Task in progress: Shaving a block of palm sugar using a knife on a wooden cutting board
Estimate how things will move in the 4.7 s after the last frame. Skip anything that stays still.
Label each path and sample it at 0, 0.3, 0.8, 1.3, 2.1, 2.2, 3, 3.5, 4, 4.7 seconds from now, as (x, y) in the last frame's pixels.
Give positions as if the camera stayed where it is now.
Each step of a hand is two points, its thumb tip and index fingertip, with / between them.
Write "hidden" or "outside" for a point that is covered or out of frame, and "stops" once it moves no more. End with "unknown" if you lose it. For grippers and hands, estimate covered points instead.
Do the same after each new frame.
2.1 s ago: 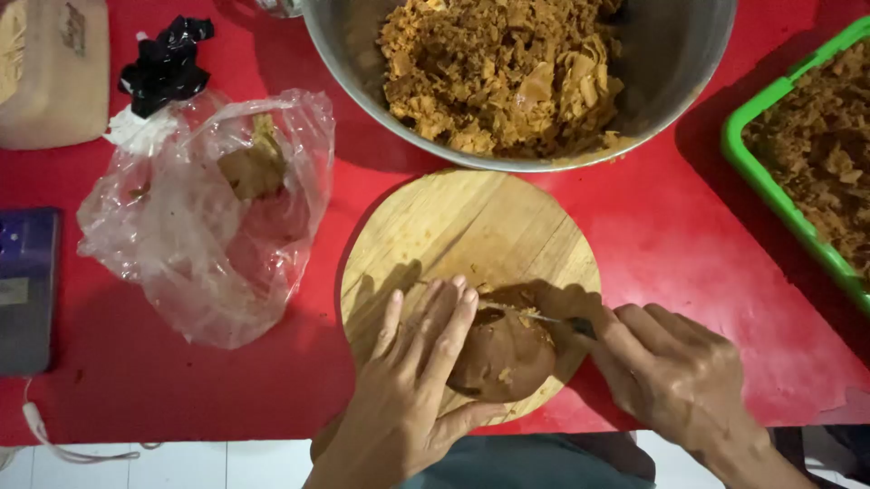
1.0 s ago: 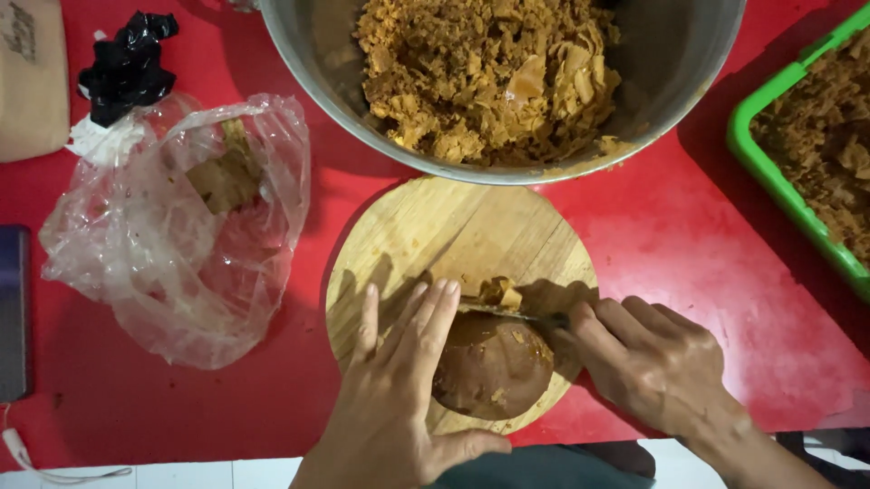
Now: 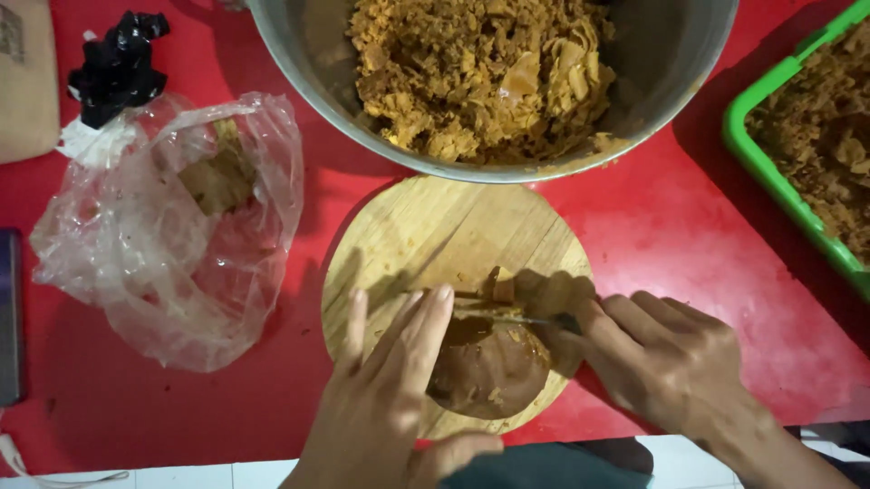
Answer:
left hand: (503, 448)/(437, 298) (502, 423)/(437, 283) (489, 446)/(434, 300) (488, 446)/(436, 292) (486, 449)/(439, 300) (486, 420)/(455, 322) (487, 408)/(436, 281) (492, 437)/(433, 293) (500, 453)/(434, 298) (499, 418)/(444, 282)
right hand: (546, 333)/(582, 321) (557, 319)/(572, 311) (549, 343)/(590, 327) (562, 336)/(591, 323) (556, 346)/(593, 329) (553, 334)/(590, 325) (548, 319)/(567, 311) (548, 322)/(566, 315) (564, 327)/(584, 324) (559, 324)/(580, 317)

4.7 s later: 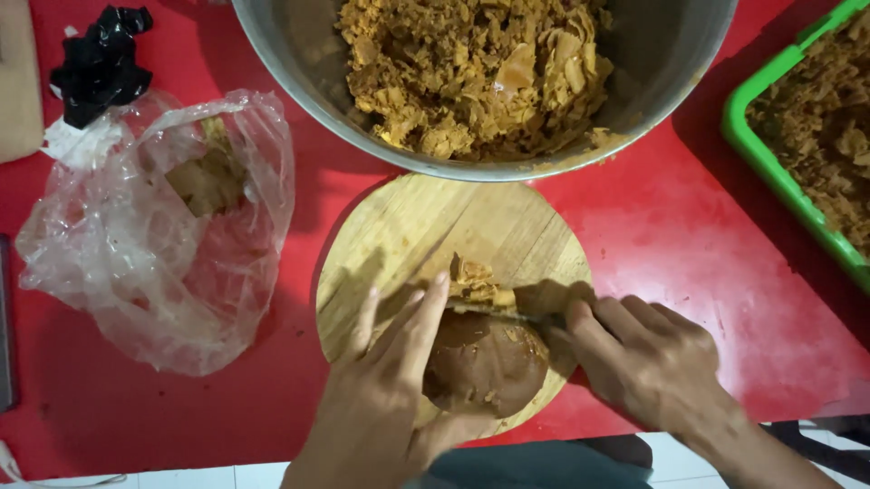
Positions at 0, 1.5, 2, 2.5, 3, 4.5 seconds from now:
left hand: (495, 419)/(436, 283) (486, 417)/(418, 288) (483, 396)/(424, 283) (486, 398)/(427, 288) (502, 431)/(446, 302) (508, 412)/(513, 329)
right hand: (555, 321)/(576, 314) (554, 317)/(568, 318) (543, 317)/(539, 298) (543, 319)/(556, 306) (554, 339)/(582, 331) (552, 323)/(533, 294)

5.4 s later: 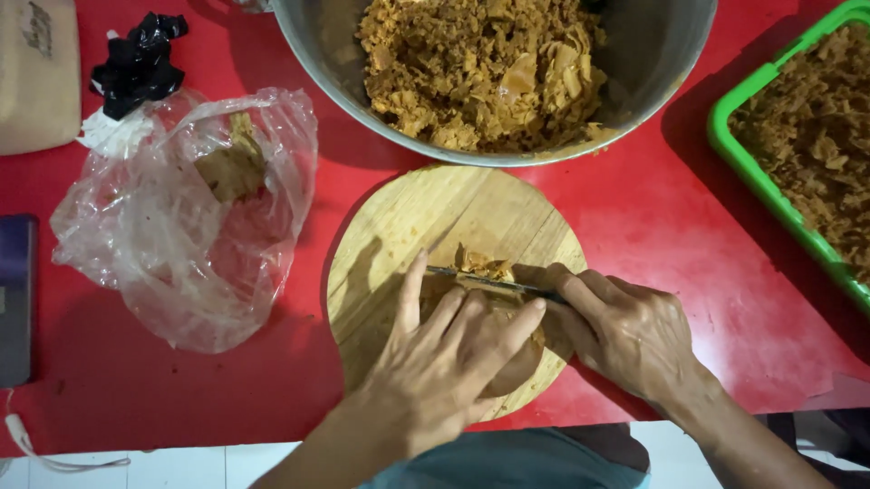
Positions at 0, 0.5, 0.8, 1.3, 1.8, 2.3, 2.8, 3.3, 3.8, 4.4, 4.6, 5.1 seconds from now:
small knife with black handle: (508, 285) (505, 313) (500, 332) (494, 307) (481, 298) (478, 319) (478, 305) (472, 307) (466, 288) (467, 297) (475, 305) (476, 320)
left hand: (493, 412)/(537, 306) (471, 418)/(471, 295) (491, 409)/(453, 328) (485, 423)/(433, 291) (485, 412)/(400, 299) (486, 451)/(412, 342) (480, 443)/(387, 326) (476, 419)/(364, 323) (458, 393)/(358, 290) (463, 402)/(367, 307) (454, 426)/(366, 321) (453, 431)/(355, 337)
right hand: (544, 303)/(528, 269) (545, 331)/(540, 291) (545, 338)/(558, 323) (526, 319)/(535, 283) (525, 293)/(541, 297) (512, 326)/(538, 292) (501, 314)/(519, 271) (520, 296)/(524, 288) (500, 289)/(514, 283) (507, 293)/(523, 290) (510, 316)/(529, 292) (522, 312)/(534, 305)

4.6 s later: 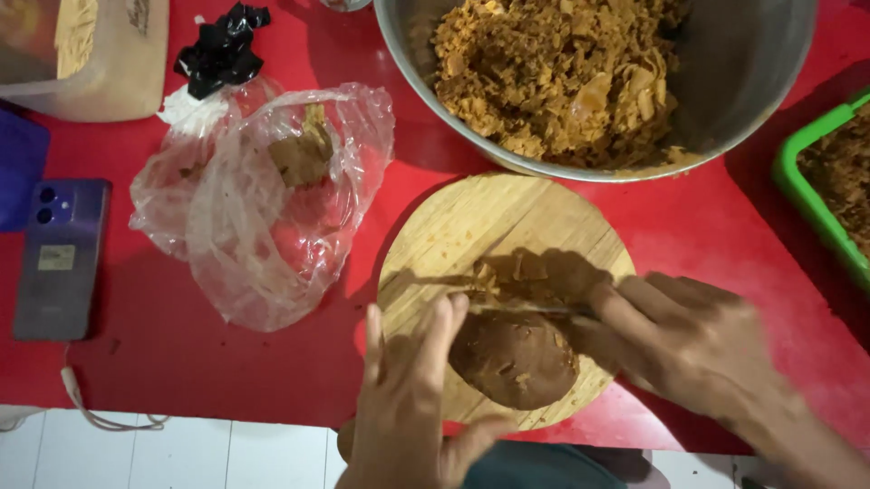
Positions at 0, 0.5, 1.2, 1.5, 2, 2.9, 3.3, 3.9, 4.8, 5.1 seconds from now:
small knife with black handle: (536, 308) (534, 324) (515, 289) (529, 324) (518, 292) (526, 305) (527, 284) (560, 259) (553, 315) (554, 294)
left hand: (515, 423)/(438, 310) (513, 428)/(425, 325) (499, 380)/(418, 284) (521, 450)/(435, 338) (505, 388)/(428, 290) (514, 398)/(433, 293) (579, 434)/(480, 340) (557, 412)/(515, 307) (550, 432)/(491, 298) (549, 441)/(497, 272)
right hand: (571, 323)/(592, 302) (583, 320)/(597, 315) (550, 293)/(562, 289) (573, 327)/(593, 313) (557, 293)/(565, 286) (561, 304)/(580, 305) (565, 302)/(574, 285) (603, 286)/(600, 259) (591, 322)/(596, 311) (578, 310)/(597, 306)

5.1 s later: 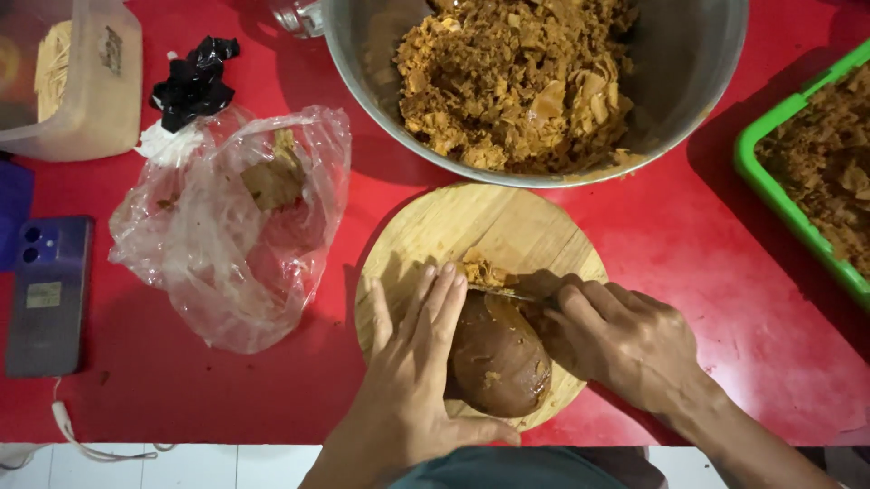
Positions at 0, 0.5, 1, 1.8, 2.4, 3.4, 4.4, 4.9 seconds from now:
small knife with black handle: (523, 297) (517, 316) (523, 307) (534, 329) (518, 307) (521, 319) (531, 322) (526, 315)
left hand: (520, 443)/(459, 280) (521, 471)/(452, 304) (520, 462)/(459, 298) outside/(456, 325) (507, 425)/(437, 291) (504, 428)/(435, 293) (502, 415)/(450, 278) (495, 388)/(447, 270)
right hand: (547, 312)/(565, 307) (554, 324)/(565, 311) (559, 322)/(576, 323) (573, 350)/(563, 312) (549, 321)/(569, 326) (556, 334)/(563, 320) (559, 339)/(565, 329) (554, 337)/(569, 337)

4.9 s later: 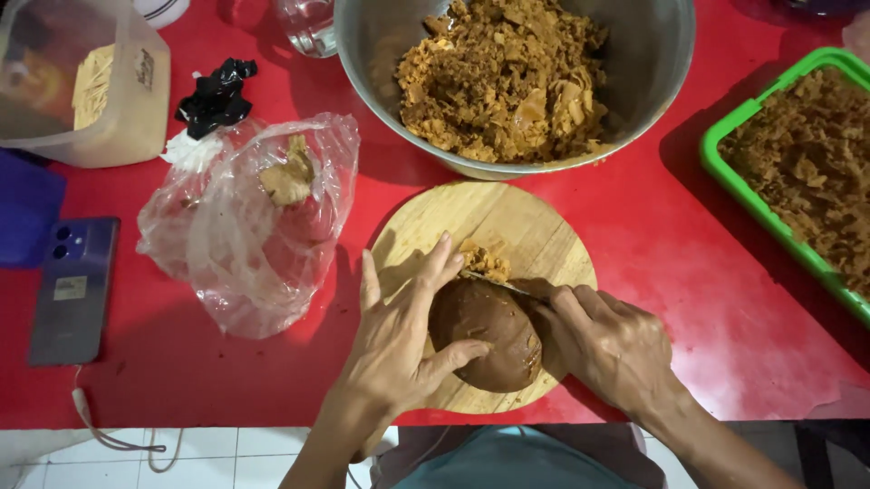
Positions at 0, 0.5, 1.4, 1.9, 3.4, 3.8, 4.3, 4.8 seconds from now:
small knife with black handle: (517, 289) (518, 286) (520, 288) (524, 302) (509, 288) (510, 283) (530, 321) (519, 294)
left hand: (489, 345)/(445, 240) (490, 337)/(447, 235) (495, 337)/(459, 242) (501, 363)/(457, 252) (487, 356)/(429, 253) (485, 351)/(434, 250) (511, 415)/(457, 298) (503, 362)/(459, 269)
right hand: (542, 307)/(556, 307) (540, 300)/(553, 296) (542, 306)/(550, 296) (550, 322)/(563, 321) (533, 303)/(545, 290) (537, 302)/(539, 283) (568, 331)/(579, 325) (541, 307)/(546, 296)

